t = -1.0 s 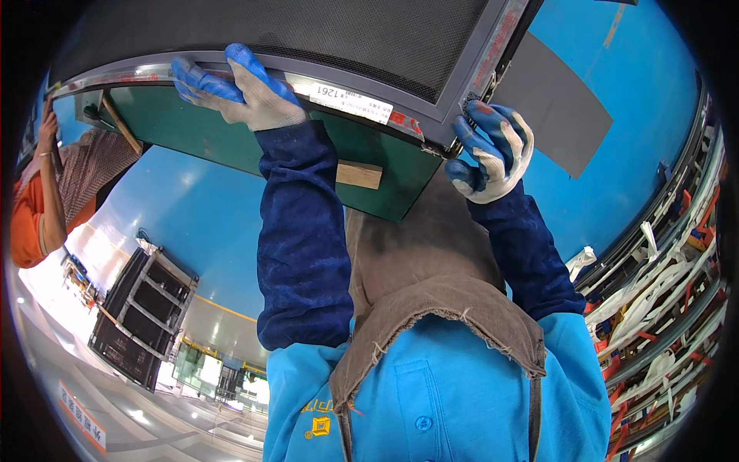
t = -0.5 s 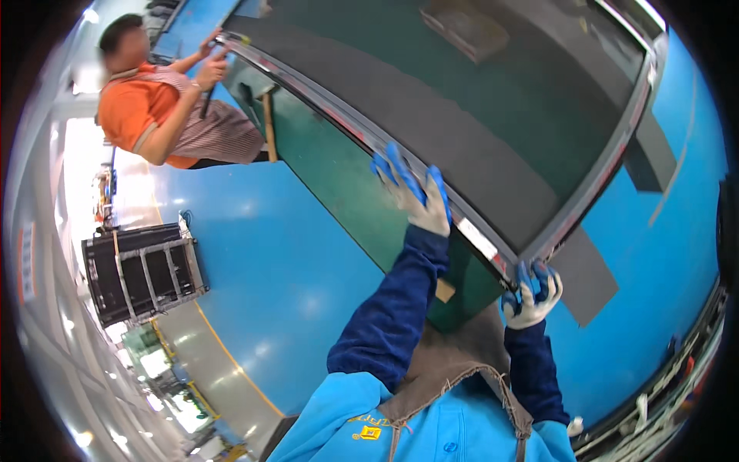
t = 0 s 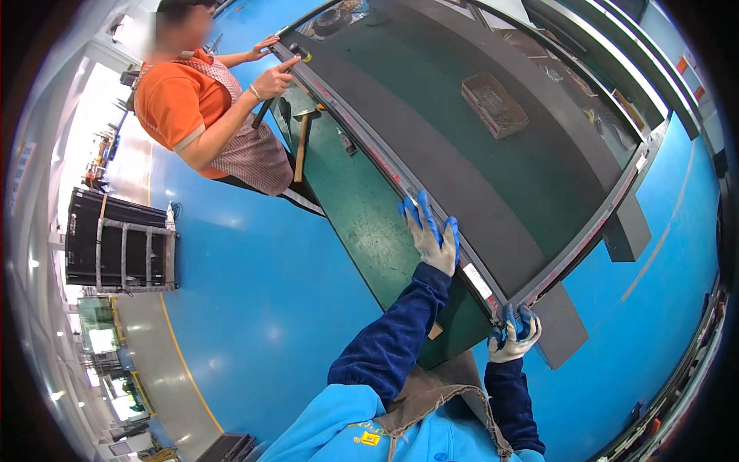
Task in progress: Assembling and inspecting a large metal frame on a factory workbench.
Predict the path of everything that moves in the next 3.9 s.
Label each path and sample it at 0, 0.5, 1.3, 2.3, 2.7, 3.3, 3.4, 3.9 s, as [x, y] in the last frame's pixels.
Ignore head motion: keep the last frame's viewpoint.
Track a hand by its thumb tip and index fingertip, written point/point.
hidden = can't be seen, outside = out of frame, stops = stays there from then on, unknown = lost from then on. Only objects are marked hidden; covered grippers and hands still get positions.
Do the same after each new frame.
large gray metal frame with mesh screen: [479, 127] [480, 119] [459, 111] [523, 177] [515, 177] [503, 134] [497, 131] [491, 116]
left hand: [453, 222]/[424, 197] [477, 249]/[438, 226] [477, 246]/[440, 232] [474, 257]/[436, 237] [473, 259]/[439, 237] [475, 258]/[467, 237] [476, 257]/[464, 236] [480, 260]/[451, 237]
right hand: [494, 324]/[506, 316] [497, 327]/[508, 314] [516, 326]/[514, 302] [509, 328]/[511, 309] [510, 329]/[511, 310] [509, 330]/[512, 305] stops

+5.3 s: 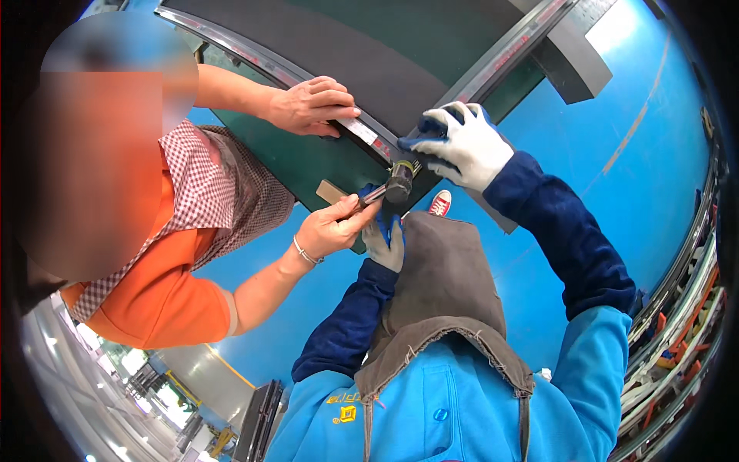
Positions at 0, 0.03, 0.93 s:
left hand: [394, 223]/[373, 203] [395, 225]/[374, 204] [383, 267]/[376, 252]
right hand: [445, 162]/[423, 143] [446, 161]/[424, 141] [515, 170]/[515, 149]

